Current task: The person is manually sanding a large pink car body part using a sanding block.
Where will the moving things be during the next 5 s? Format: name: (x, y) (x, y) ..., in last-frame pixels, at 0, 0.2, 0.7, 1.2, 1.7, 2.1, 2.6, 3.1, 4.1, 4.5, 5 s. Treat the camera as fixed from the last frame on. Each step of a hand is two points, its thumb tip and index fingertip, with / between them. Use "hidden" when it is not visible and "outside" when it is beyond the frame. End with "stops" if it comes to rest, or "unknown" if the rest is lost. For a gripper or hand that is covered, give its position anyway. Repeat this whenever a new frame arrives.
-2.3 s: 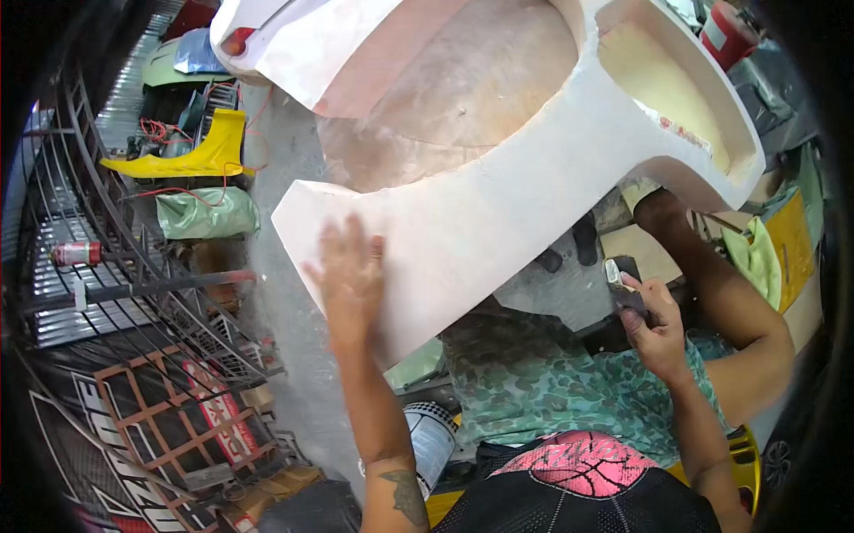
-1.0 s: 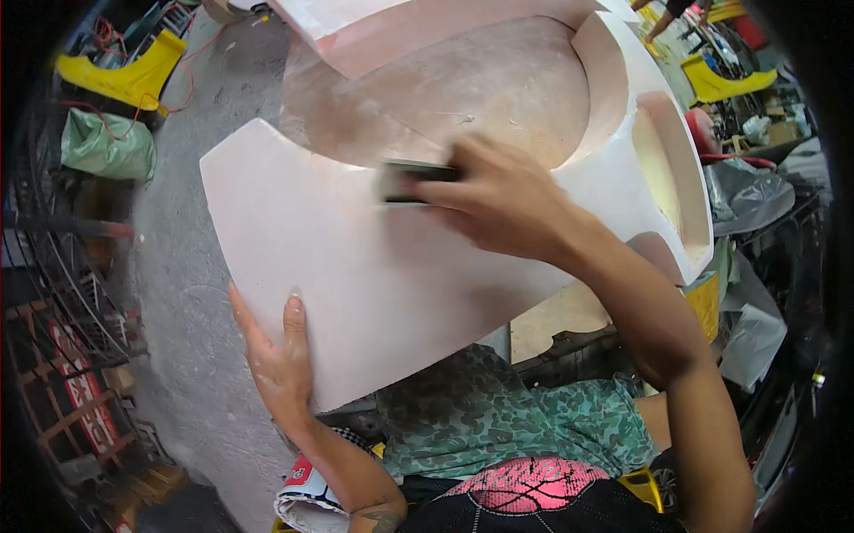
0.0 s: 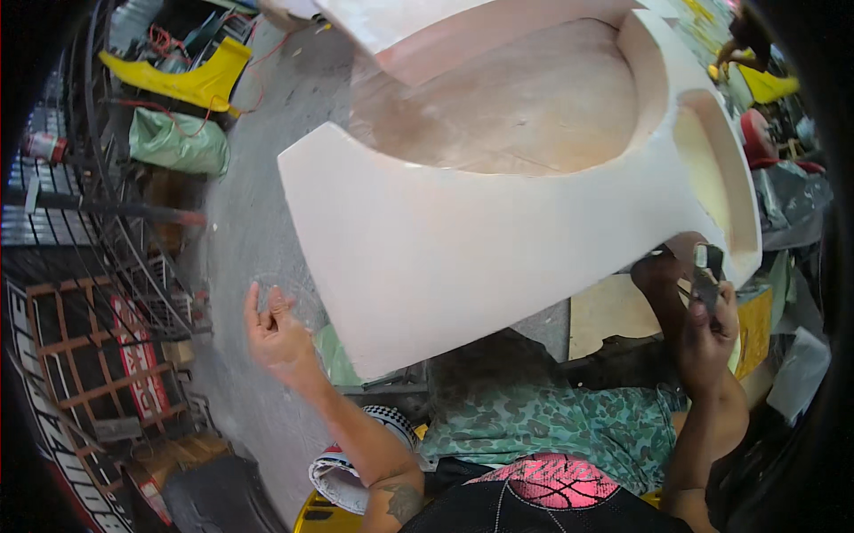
sanding block wrapped in dark sandpaper: (706, 280) (688, 300) (672, 321) (684, 301) (603, 267) (682, 230) (651, 244) (594, 299) (678, 138) (661, 124) (655, 155)
left hand: (277, 287)/(256, 286) (305, 262)/(276, 252) (411, 279)/(363, 251) (611, 336)/(618, 301) (525, 290)/(533, 286) (534, 288)/(540, 287) (524, 290)/(533, 290) (531, 296)/(537, 287) (532, 290)/(539, 289) stops
right hand: (696, 303)/(696, 294) (677, 325)/(685, 297) (655, 349)/(674, 321) (671, 322)/(686, 294) (618, 292)/(606, 267) (683, 258)/(678, 221) (655, 275)/(648, 241) (608, 316)/(591, 291) (672, 163)/(670, 151) (654, 137)/(651, 113) (651, 172)/(646, 151)

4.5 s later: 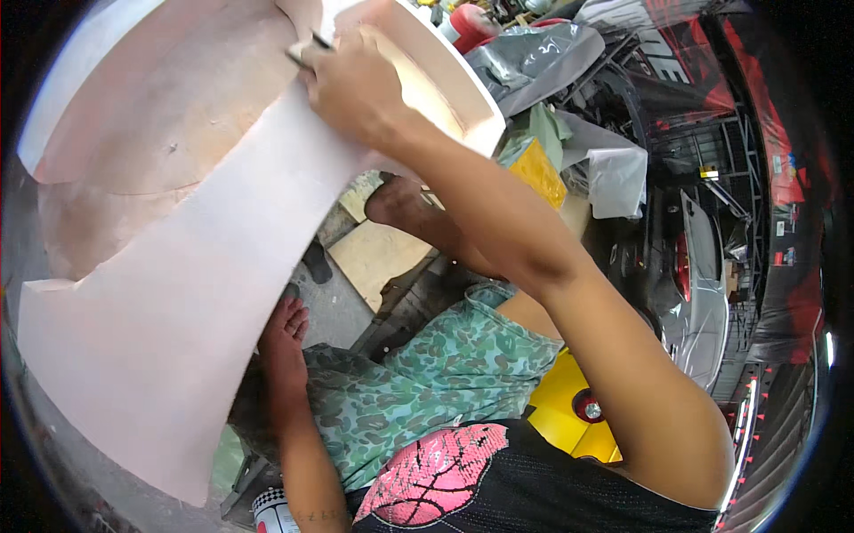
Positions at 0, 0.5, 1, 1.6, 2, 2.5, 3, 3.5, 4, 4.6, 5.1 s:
sanding block wrapped in dark sandpaper: (312, 56) (313, 92) (330, 9) (318, 67) (303, 61) (327, 4) (326, 28) (333, 57) (346, 13) (338, 52) (350, 55)
left hand: (275, 306)/(286, 297) (273, 306)/(281, 300) (282, 302)/(293, 296) (273, 318)/(283, 310) (273, 319)/(277, 312) (276, 306)/(286, 299) (282, 307)/(296, 303) (276, 307)/(281, 300) (283, 298)/(291, 291) (277, 310)/(284, 304) (281, 308)/(285, 299)
right hand: (308, 74)/(298, 51) (315, 112)/(301, 94) (337, 27)/(320, 15) (320, 80)/(302, 59) (313, 72)/(293, 52) (332, 22)/(316, 4) (331, 46)/(310, 33) (340, 73)/(319, 57) (341, 30)/(332, 15) (343, 74)/(323, 54) (356, 77)/(336, 54)

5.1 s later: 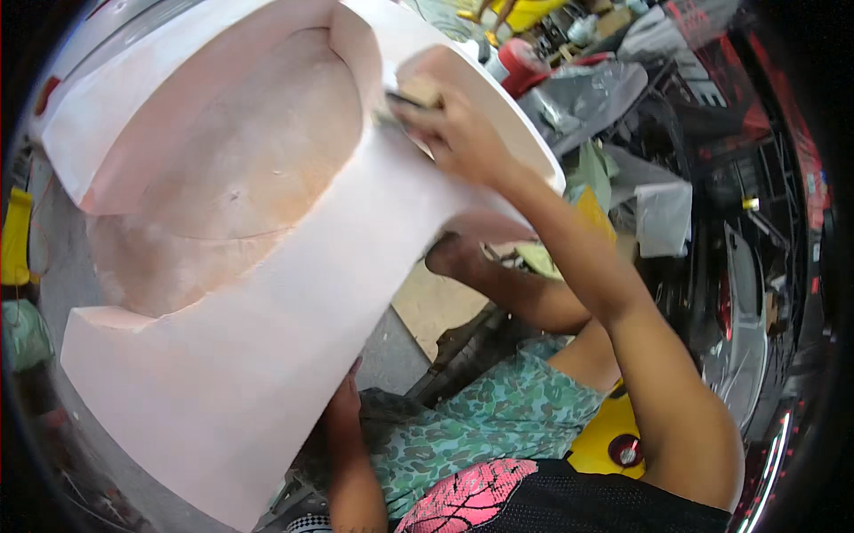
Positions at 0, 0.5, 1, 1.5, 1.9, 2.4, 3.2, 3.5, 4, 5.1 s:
sanding block wrapped in dark sandpaper: (403, 109) (396, 47) (543, 230) (509, 304) (511, 305) (542, 252) (541, 240) (463, 309) (441, 334) (408, 152)
left hand: (338, 348)/(341, 338) (351, 339)/(356, 337) (355, 345)/(356, 351) (421, 215)/(380, 164) (530, 259)/(518, 212) (240, 384)/(164, 334) (261, 404)/(190, 373) (358, 368)/(303, 323) (254, 380)/(198, 361) (324, 393)/(284, 340)
right hand: (411, 132)/(389, 109) (396, 63)/(383, 42) (547, 235)/(534, 229) (509, 312)/(501, 287) (508, 315)/(500, 291) (535, 277)/(538, 244) (540, 263)/(530, 233) (467, 334)/(458, 302) (445, 358)/(435, 330) (399, 198)/(383, 170)

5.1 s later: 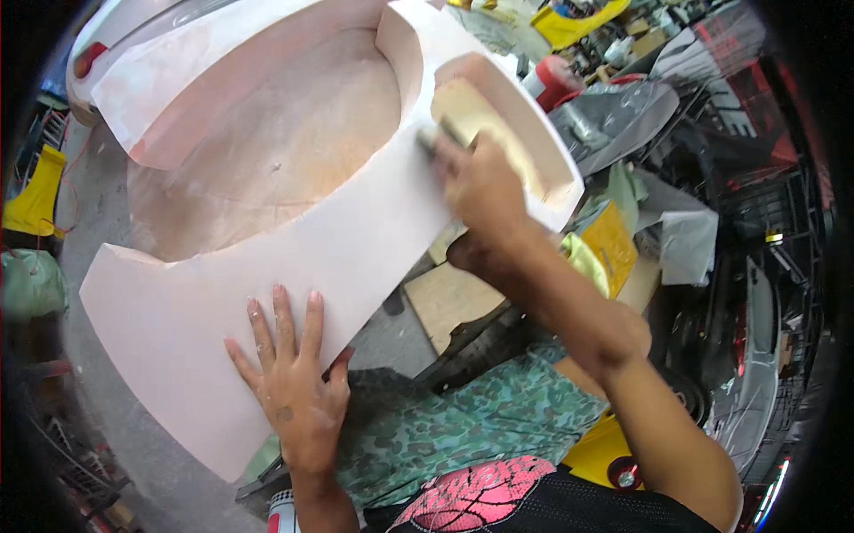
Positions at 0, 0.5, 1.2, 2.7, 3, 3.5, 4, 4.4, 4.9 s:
sanding block wrapped in dark sandpaper: (444, 144) (378, 235) (402, 137) (499, 375) (457, 401) (474, 349) (490, 322) (425, 215) (353, 297)
left hand: (334, 361)/(305, 300) (336, 359)/(309, 299) (333, 353)/(307, 294) (440, 367)/(420, 332) (416, 387)/(395, 352) (374, 330)/(331, 288) (398, 329)/(371, 265) (292, 388)/(239, 333) unknown
right hand: (431, 185)/(419, 158) (399, 246)/(370, 221) (407, 169)/(389, 146) (522, 341)/(474, 343) (484, 374)/(423, 389) (489, 348)/(456, 352) (489, 340)/(477, 317) (438, 260)/(413, 220) (388, 297)/(347, 264)

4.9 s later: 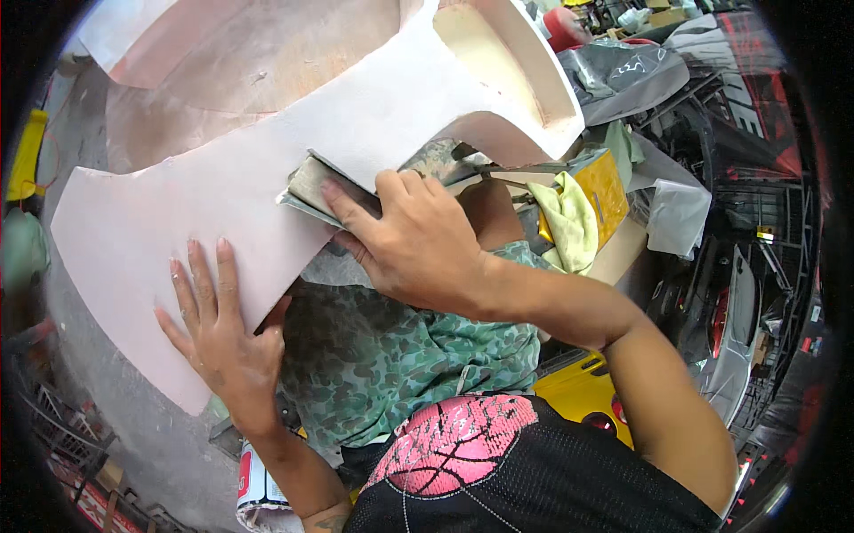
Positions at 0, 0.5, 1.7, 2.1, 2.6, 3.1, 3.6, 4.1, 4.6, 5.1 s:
sanding block wrapped in dark sandpaper: (334, 197) (307, 109) (412, 200) (440, 216) (430, 224) (438, 218) (442, 297) (379, 362) (107, 334) (139, 343)
right hand: (372, 200)/(331, 159) (323, 162)/(310, 118) (416, 238)/(410, 202) (442, 206)/(427, 198) (439, 207)/(420, 200) (444, 207)/(427, 200) (482, 278)/(418, 281) (397, 317)/(358, 367) (375, 69)/(375, 42) (376, 71)/(375, 44)

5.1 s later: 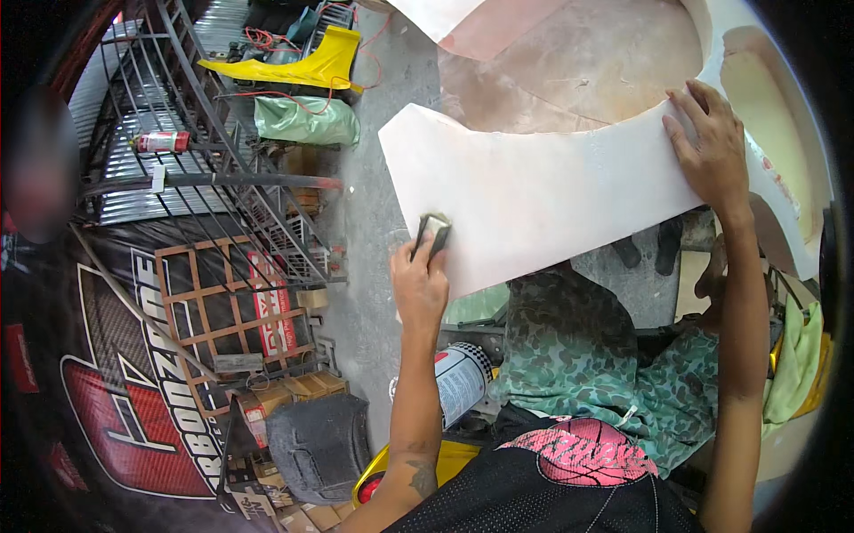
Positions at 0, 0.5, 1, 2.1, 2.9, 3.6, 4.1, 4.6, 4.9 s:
sanding block wrapped in dark sandpaper: (430, 239) (429, 241) (396, 206) (457, 224) (431, 209) (389, 117) (379, 118) (630, 281) (497, 330)
left hand: (439, 258)/(427, 235) (427, 247)/(422, 227) (407, 229)/(399, 215) (453, 237)/(447, 216) (434, 213)/(418, 193) (401, 130)/(392, 121) (389, 134)/(385, 125) (630, 306)/(628, 275) (502, 339)/(500, 315)
right hand: (677, 118)/(677, 88) (679, 119)/(678, 90) (674, 115)/(671, 84) (678, 118)/(676, 86) (679, 119)/(678, 89) (673, 113)/(672, 84) (671, 112)/(670, 82) (662, 147)/(666, 107) (535, 259)/(544, 203)

